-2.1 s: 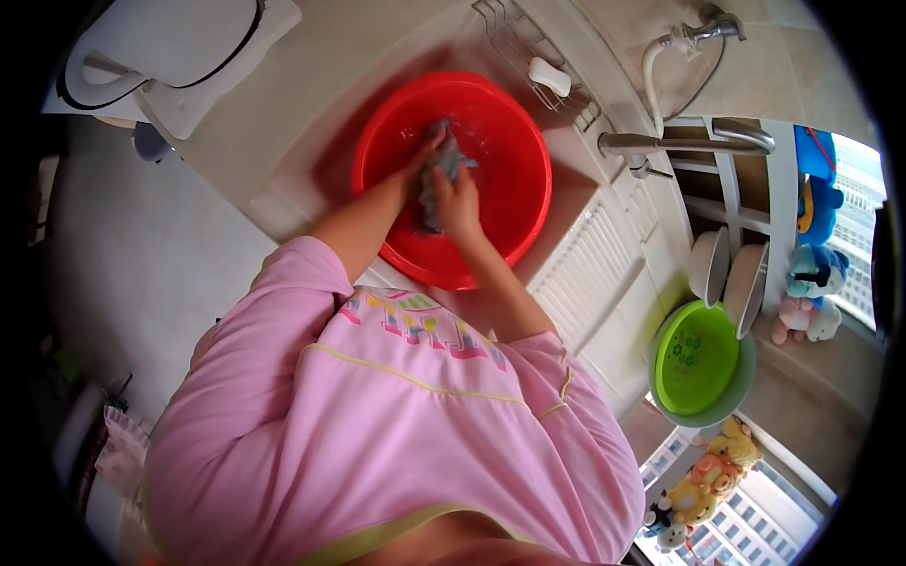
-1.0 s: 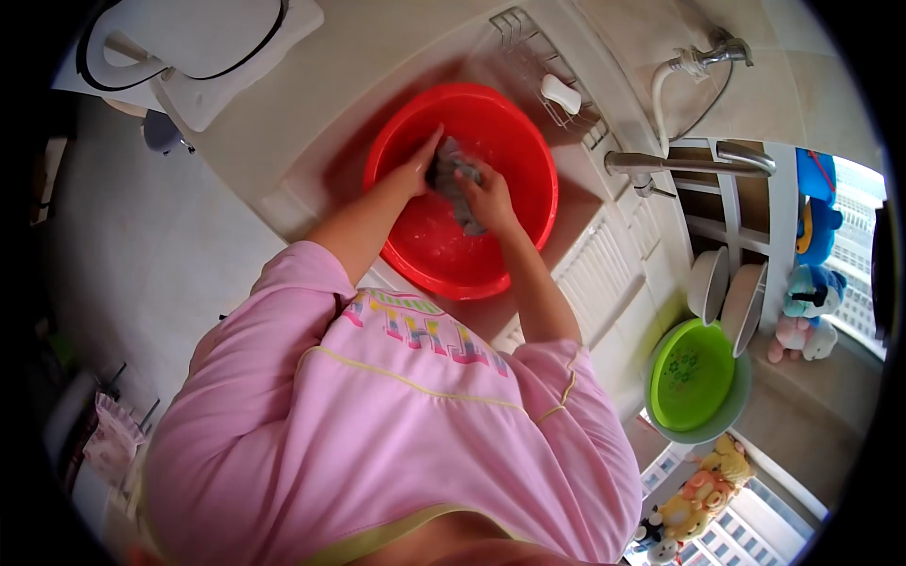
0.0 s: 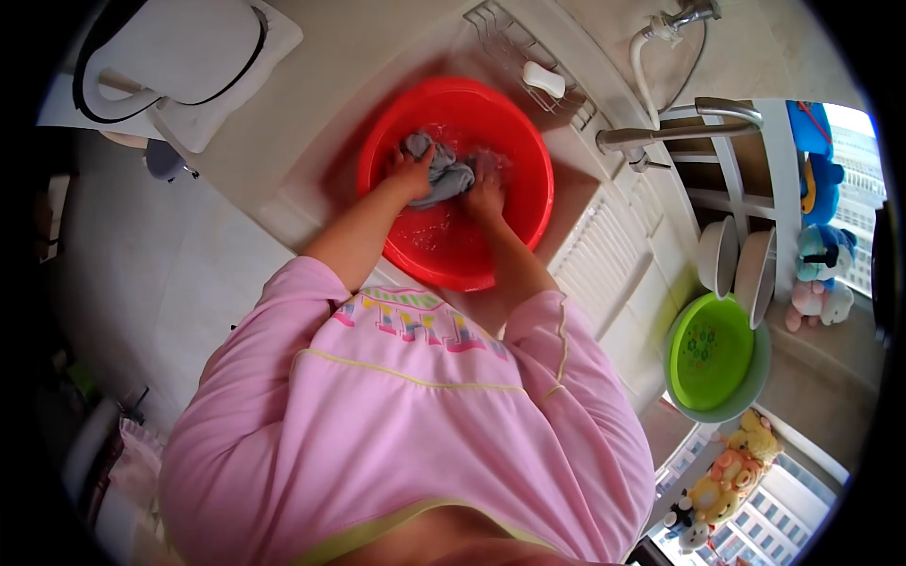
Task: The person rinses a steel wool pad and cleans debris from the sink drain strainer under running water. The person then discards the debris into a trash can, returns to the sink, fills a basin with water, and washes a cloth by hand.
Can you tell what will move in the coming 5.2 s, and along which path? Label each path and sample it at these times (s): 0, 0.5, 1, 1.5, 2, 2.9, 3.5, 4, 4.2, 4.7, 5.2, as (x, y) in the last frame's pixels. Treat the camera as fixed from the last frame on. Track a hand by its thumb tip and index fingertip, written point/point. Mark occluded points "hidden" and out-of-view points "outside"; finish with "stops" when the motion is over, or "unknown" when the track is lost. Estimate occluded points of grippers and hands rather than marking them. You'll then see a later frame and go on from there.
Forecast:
gray-blue cloth: (440, 173) (442, 191) (446, 181) (502, 198) (495, 183) (487, 169) (472, 210) (511, 161) (515, 151) (471, 225) (431, 179)
left hand: (426, 186)/(431, 146) (428, 167)/(416, 161) (422, 192)/(416, 177) (479, 229)/(493, 192) (456, 169)/(471, 131) (450, 120)/(484, 123) (505, 218)/(490, 220) (462, 118)/(519, 141) (497, 112)/(511, 109) (531, 163)/(532, 183) (488, 213)/(468, 214)
right hand: (460, 183)/(478, 156) (441, 222)/(430, 194) (462, 216)/(462, 199) (530, 220)/(528, 189) (543, 216)/(530, 197) (533, 168)/(533, 160) (429, 252)/(427, 244) (571, 150)/(569, 140) (567, 146)/(546, 136) (483, 250)/(490, 245) (399, 241)/(392, 233)

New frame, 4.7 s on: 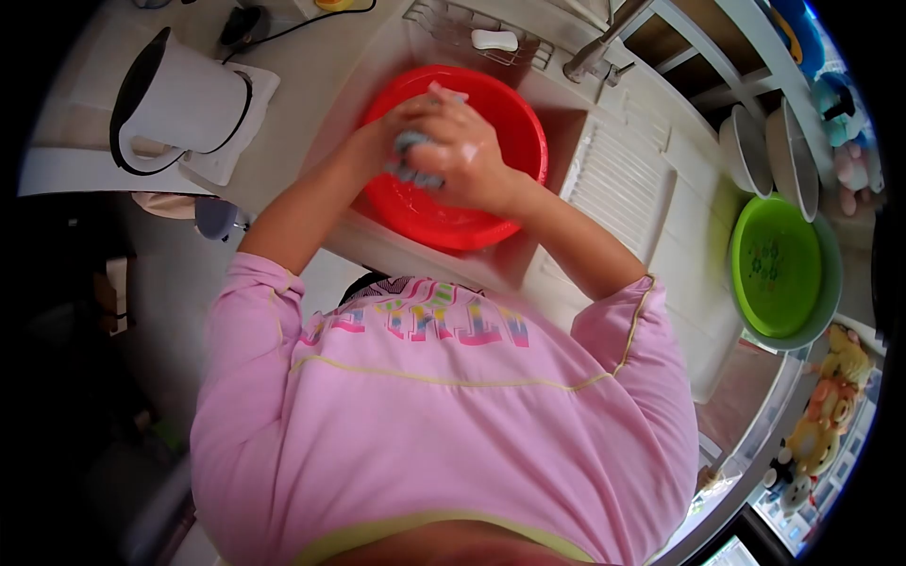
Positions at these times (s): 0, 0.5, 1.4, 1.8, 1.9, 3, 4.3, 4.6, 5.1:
gray-blue cloth: (418, 157) (390, 137) (353, 111) (346, 114) (343, 114) (377, 101) (450, 145) stops
left hand: (454, 91)/(468, 109) (475, 166)/(460, 174) (287, 108)/(310, 102) (281, 112)/(301, 105) (282, 110)/(303, 105) (313, 92)/(336, 85) (504, 109)/(506, 88) (495, 120)/(489, 109) (452, 75)/(457, 84)
right hand: (419, 165)/(411, 153) (403, 213)/(397, 209) (513, 192)/(519, 188) (487, 131)/(501, 139) (462, 157)/(486, 160) (548, 164)/(539, 161) (627, 64)/(619, 68) (619, 88)/(620, 89) (459, 66)/(461, 72)

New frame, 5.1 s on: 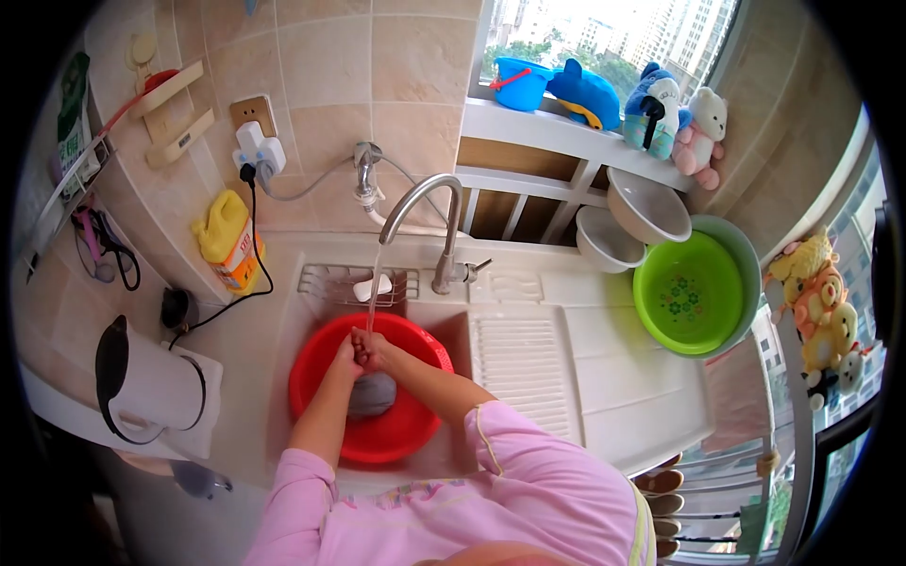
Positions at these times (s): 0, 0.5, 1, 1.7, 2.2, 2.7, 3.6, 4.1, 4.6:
gray-blue cloth: (371, 393) (371, 393) (371, 393) (371, 393) (371, 393) (371, 393) (383, 416) (384, 399) (425, 393)
left hand: (352, 329)/(358, 337) (352, 327)/(368, 328) (392, 351)/(384, 356) (331, 359)/(331, 356) (361, 334)/(368, 331) (392, 351)/(387, 345) (380, 398)/(377, 396) (360, 408)/(353, 386) (404, 414)/(411, 404)
right hand: (352, 327)/(354, 334) (320, 331)/(323, 337) (422, 369)/(425, 362) (345, 370)/(351, 370) (317, 329)/(320, 329) (408, 445)/(408, 432) (407, 414)/(403, 396) (399, 384)/(398, 371) (455, 359)/(436, 357)

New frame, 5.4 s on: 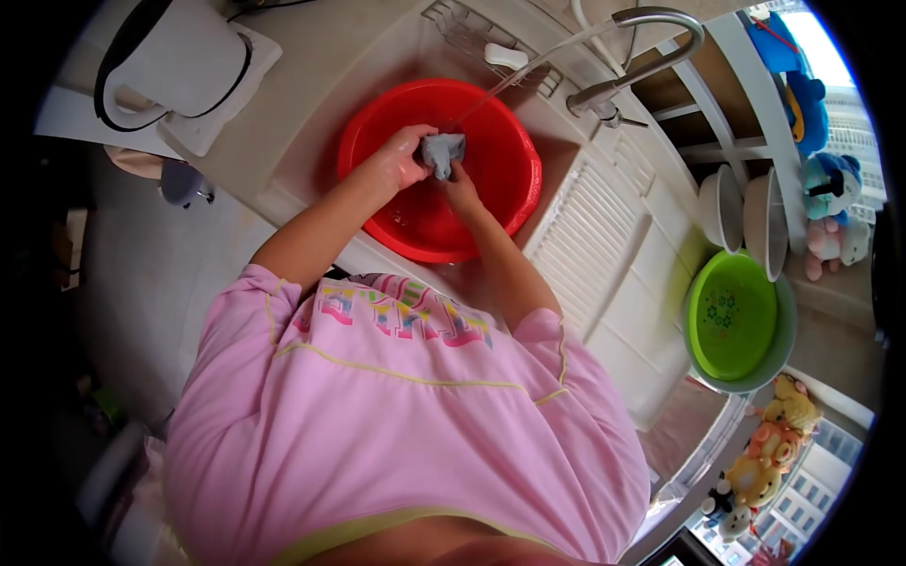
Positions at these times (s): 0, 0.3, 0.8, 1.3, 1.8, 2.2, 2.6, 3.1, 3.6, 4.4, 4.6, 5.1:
gray-blue cloth: (443, 153) (434, 156) (412, 185) (425, 170) (429, 163) (417, 185) (425, 179) (417, 163) (454, 158) (433, 161) (403, 172) (420, 170)
left hand: (435, 127)/(440, 130) (403, 82)/(410, 82) (433, 206)/(437, 190) (406, 135)/(401, 144) (449, 177)/(456, 164) (419, 146)/(405, 130) (419, 141)/(402, 130) (415, 128)/(437, 143) (464, 149)/(480, 159) (414, 127)/(405, 125) (411, 130)/(427, 147) (407, 123)/(407, 125)
right hand: (433, 179)/(440, 160) (469, 158)/(452, 164) (438, 184)/(451, 168) (449, 170)/(456, 166) (451, 145)/(454, 142) (434, 174)/(437, 152) (453, 162)/(459, 148) (401, 154)/(408, 153) (471, 136)/(444, 140) (448, 153)/(456, 150) (399, 165)/(405, 164) (451, 157)/(468, 144)

